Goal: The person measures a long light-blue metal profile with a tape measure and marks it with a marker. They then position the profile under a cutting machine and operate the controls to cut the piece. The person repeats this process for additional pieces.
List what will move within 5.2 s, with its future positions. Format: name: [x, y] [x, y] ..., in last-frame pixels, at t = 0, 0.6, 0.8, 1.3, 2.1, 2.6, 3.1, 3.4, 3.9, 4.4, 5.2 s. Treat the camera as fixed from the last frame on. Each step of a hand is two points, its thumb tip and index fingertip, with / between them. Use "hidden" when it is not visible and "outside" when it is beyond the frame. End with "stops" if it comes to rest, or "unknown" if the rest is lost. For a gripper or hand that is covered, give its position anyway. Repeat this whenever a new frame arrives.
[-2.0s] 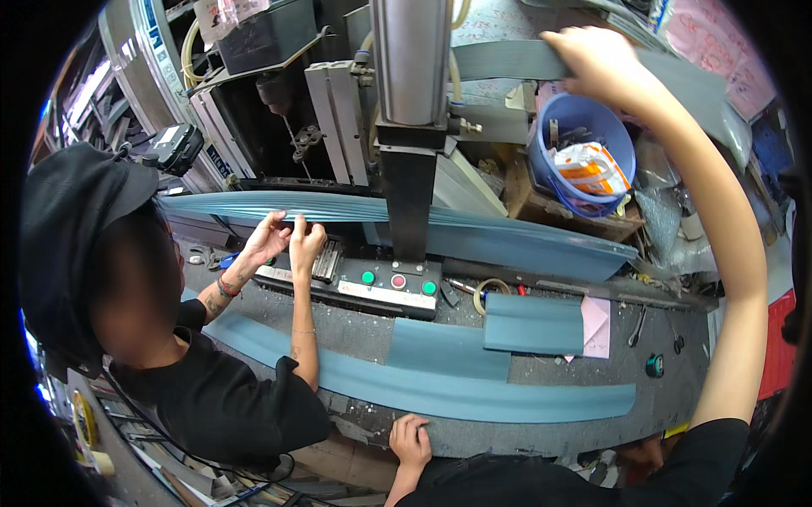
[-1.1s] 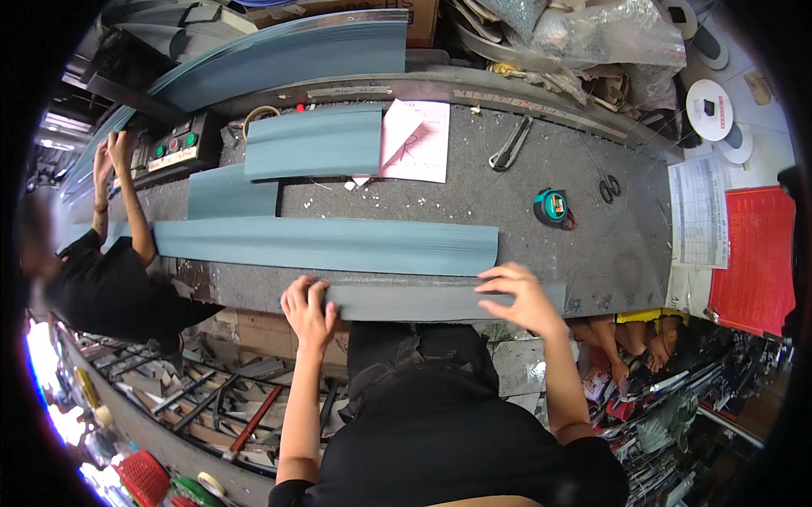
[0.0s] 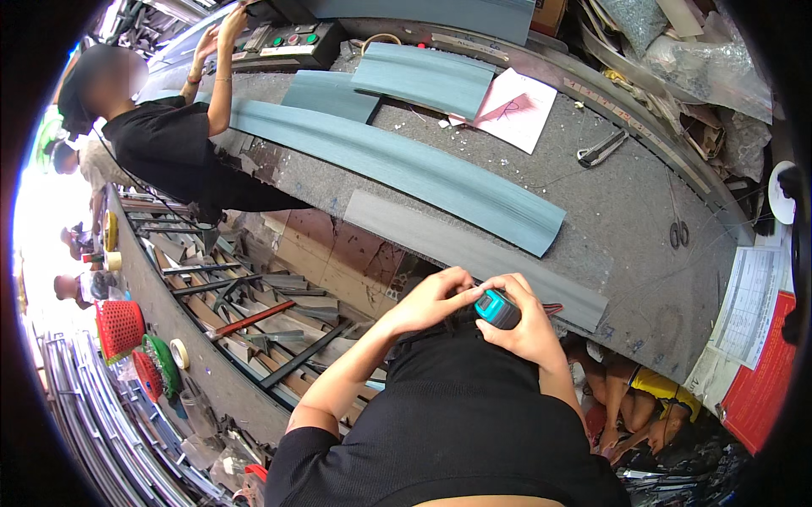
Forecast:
teal tape measure: [497, 309] [618, 330] stops
left hand: [479, 293]/[469, 291] [348, 200]/[338, 196] [348, 199]/[337, 199] [345, 197]/[336, 202] [343, 197]/[332, 195] [428, 202]/[507, 221] [243, 414]/[524, 496] [207, 411]/outside [210, 458]/[525, 503] [225, 452]/outside [369, 214]/[345, 211]
right hand: [480, 327]/[487, 290] [609, 347]/[612, 320] stops

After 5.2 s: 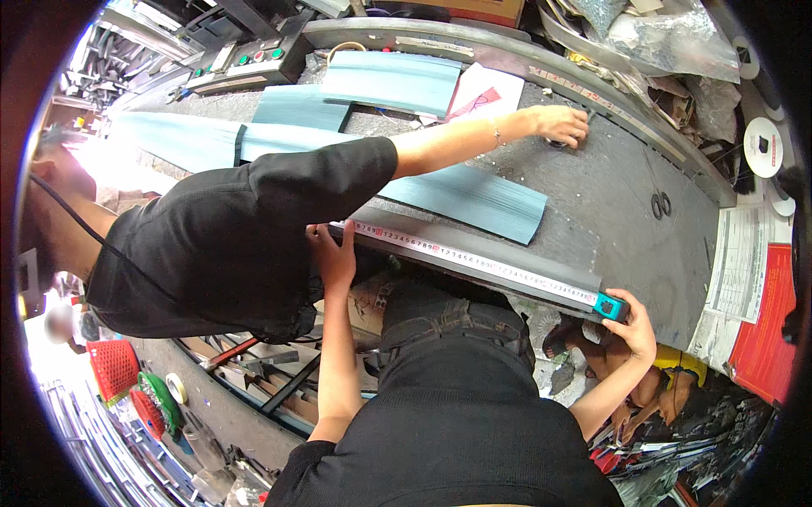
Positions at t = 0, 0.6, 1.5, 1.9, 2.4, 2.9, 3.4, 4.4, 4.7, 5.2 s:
blue marker: hidden hidden hidden hidden hidden hidden [374, 107] [504, 245] [563, 348] [596, 359]
blue marker cap: hidden hidden hidden hidden hidden hidden hidden [543, 264] [559, 340] [559, 364]
left hand: [349, 223]/[325, 223] [341, 223]/[318, 216] [339, 222]/[316, 214] [339, 221]/[316, 214] [343, 222]/[319, 214] [337, 203]/[315, 195] [380, 111]/[363, 102] [477, 227]/[461, 232] [565, 355]/[558, 328] [568, 380]/[542, 366]
right hand: [603, 328]/[608, 294] [599, 325]/[605, 294] [599, 325]/[604, 294] [599, 324]/[605, 293] [597, 327]/[616, 282] [599, 328]/[620, 280] [597, 329]/[624, 279] [593, 330]/[631, 284] [546, 368]/[560, 347] [606, 340]/[587, 354]

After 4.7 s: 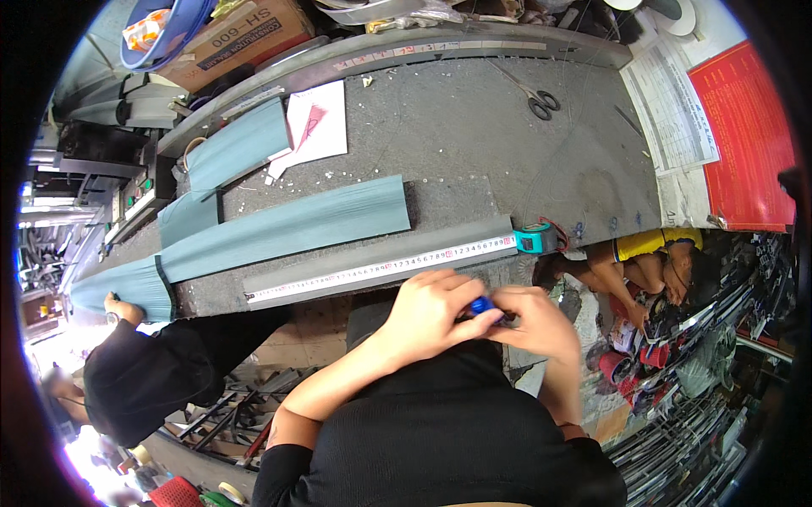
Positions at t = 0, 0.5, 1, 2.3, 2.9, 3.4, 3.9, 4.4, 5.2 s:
grey pleated strip: [382, 259] [382, 259] [382, 259] [382, 259] [382, 259] [382, 259] [369, 256] [369, 259] [346, 274]
teal tape measure: [534, 240] [534, 240] [534, 240] [534, 240] [534, 240] [537, 237] [542, 232] [526, 244] [419, 97]
blue marker: [488, 311] [538, 301] [605, 253] [496, 260] [522, 253] [553, 257] [558, 249] [541, 253] [437, 99]
blue marker cap: [480, 305] [500, 325] [447, 279] [441, 280] [438, 278] [423, 277] [382, 264] [418, 261] [347, 264]
left hand: [489, 319]/[469, 296] [516, 337]/[486, 334] [455, 289]/[443, 275] [453, 270]/[441, 273] [452, 269]/[439, 273] [442, 273]/[426, 270] [392, 264]/[395, 260] [427, 263]/[428, 257] [373, 258]/[367, 252]
right hand: [485, 336]/[490, 309] [537, 278]/[525, 301] [632, 249]/[603, 234] [465, 245]/[482, 257] [517, 245]/[502, 237] [522, 247]/[553, 234] [535, 234]/[553, 226] [523, 241]/[535, 229] [420, 93]/[429, 83]

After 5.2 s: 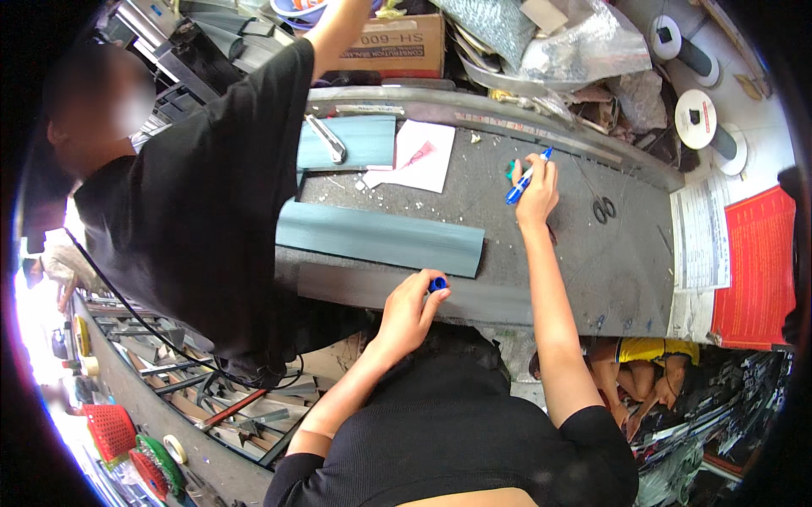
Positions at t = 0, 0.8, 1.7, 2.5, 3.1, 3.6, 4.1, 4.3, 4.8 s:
blue marker: [528, 177] [513, 283] [545, 212] stops
blue marker cap: [438, 285] [470, 293] [532, 242] stops
bundle of pink order forms: hidden [496, 143] [496, 143] [658, 262] [486, 258] [482, 251] [552, 181] [550, 174] [579, 171]
stack of pink order forms: hidden hidden hidden [435, 116] [435, 116] [435, 116] [435, 116] [446, 149] [463, 153]
left hand: [445, 290]/[439, 283] [475, 305]/[471, 288] [426, 288]/[426, 279] [426, 283]/[426, 272] [442, 268]/[445, 258] [436, 265]/[439, 256] [462, 245]/[465, 223] [485, 238]/[484, 195] [479, 222]/[463, 178]
right hand: [518, 167]/[529, 162] [507, 258]/[487, 284] [582, 220]/[595, 230] [649, 268]/[655, 253] [532, 254]/[529, 251] [528, 249]/[524, 245] [594, 211]/[597, 202] [590, 209]/[593, 202] [601, 224]/[603, 220]

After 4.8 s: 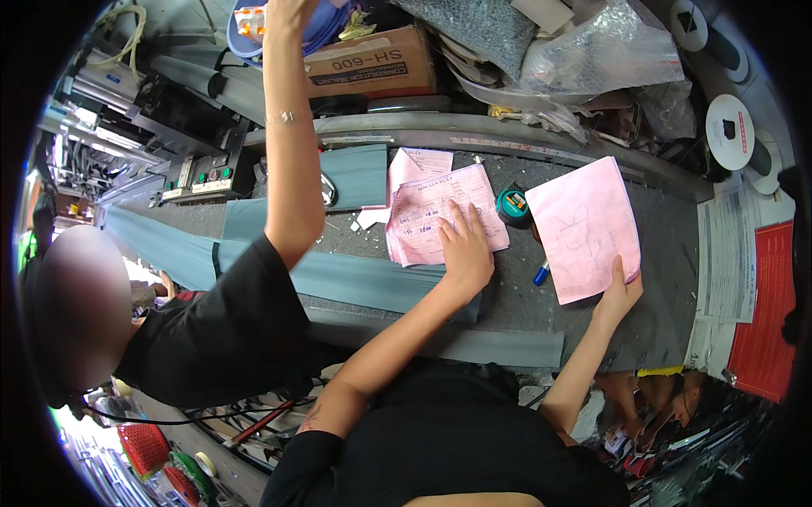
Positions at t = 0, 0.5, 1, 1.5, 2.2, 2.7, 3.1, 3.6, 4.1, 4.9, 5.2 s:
bundle of pink order forms: [586, 231] [613, 195] [483, 177] [507, 162] [508, 164] [510, 163] [510, 163] [511, 163] [522, 154] [467, 209] [465, 227]
stack of pink order forms: [445, 215] [452, 217] [424, 215] [425, 215] [432, 215] [438, 206] [425, 200] [441, 202] [445, 191] [414, 182] [380, 160]
left hand: [486, 253]/[467, 207] [406, 205]/[373, 182] [453, 249]/[444, 211] [357, 196]/[323, 167] [424, 241]/[435, 232] [443, 246]/[442, 221] [355, 183]/[353, 174] [451, 252]/[432, 210] [431, 233]/[427, 223] [428, 237]/[419, 243] [396, 233]/[400, 258]
right hand: [619, 255]/[622, 249] [605, 239]/[616, 218] [480, 221]/[466, 196] [506, 207]/[496, 176] [506, 210]/[497, 176] [505, 209]/[496, 177] [504, 206]/[498, 177] [501, 206]/[497, 177] [520, 189]/[521, 172] [448, 256]/[489, 207] [474, 249]/[489, 207]

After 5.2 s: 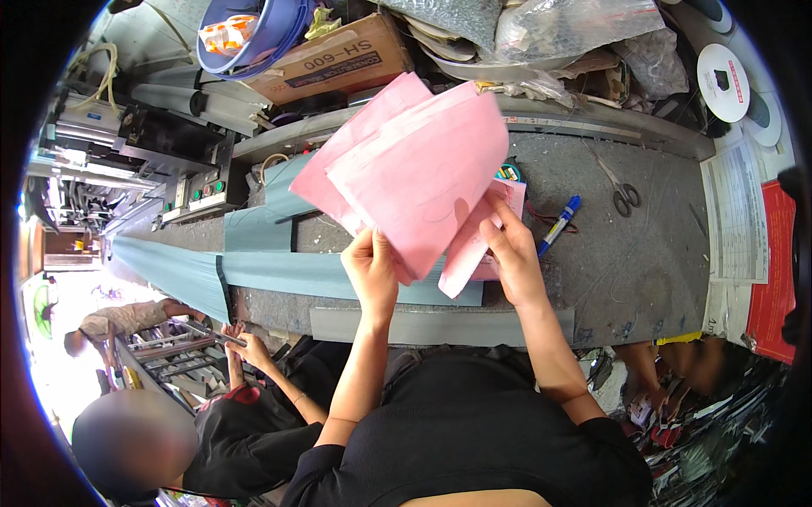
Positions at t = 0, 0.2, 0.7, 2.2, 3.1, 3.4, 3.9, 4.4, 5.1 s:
bundle of pink order forms: [457, 209] [470, 216] [487, 260] [508, 273] [468, 192] [477, 195] [499, 242] [493, 270] [493, 259]
stack of pink order forms: [355, 152] [388, 171] [381, 155] [389, 184] [414, 198] stops
left hand: [386, 224]/[394, 249] [418, 236]/[410, 247] [381, 221]/[374, 250] [333, 229]/[365, 238] [450, 240]/[449, 219] [445, 229]/[446, 234] [441, 236]/[436, 238] [438, 242]/[447, 271] [438, 247]/[449, 254]
right hand: [466, 230]/[480, 186] [435, 282]/[451, 215] [487, 217]/[454, 209] [509, 232]/[479, 222] [514, 242]/[510, 203] [543, 220]/[525, 216] [618, 175]/[592, 208] [579, 163]/[547, 157] [552, 223]/[540, 232]

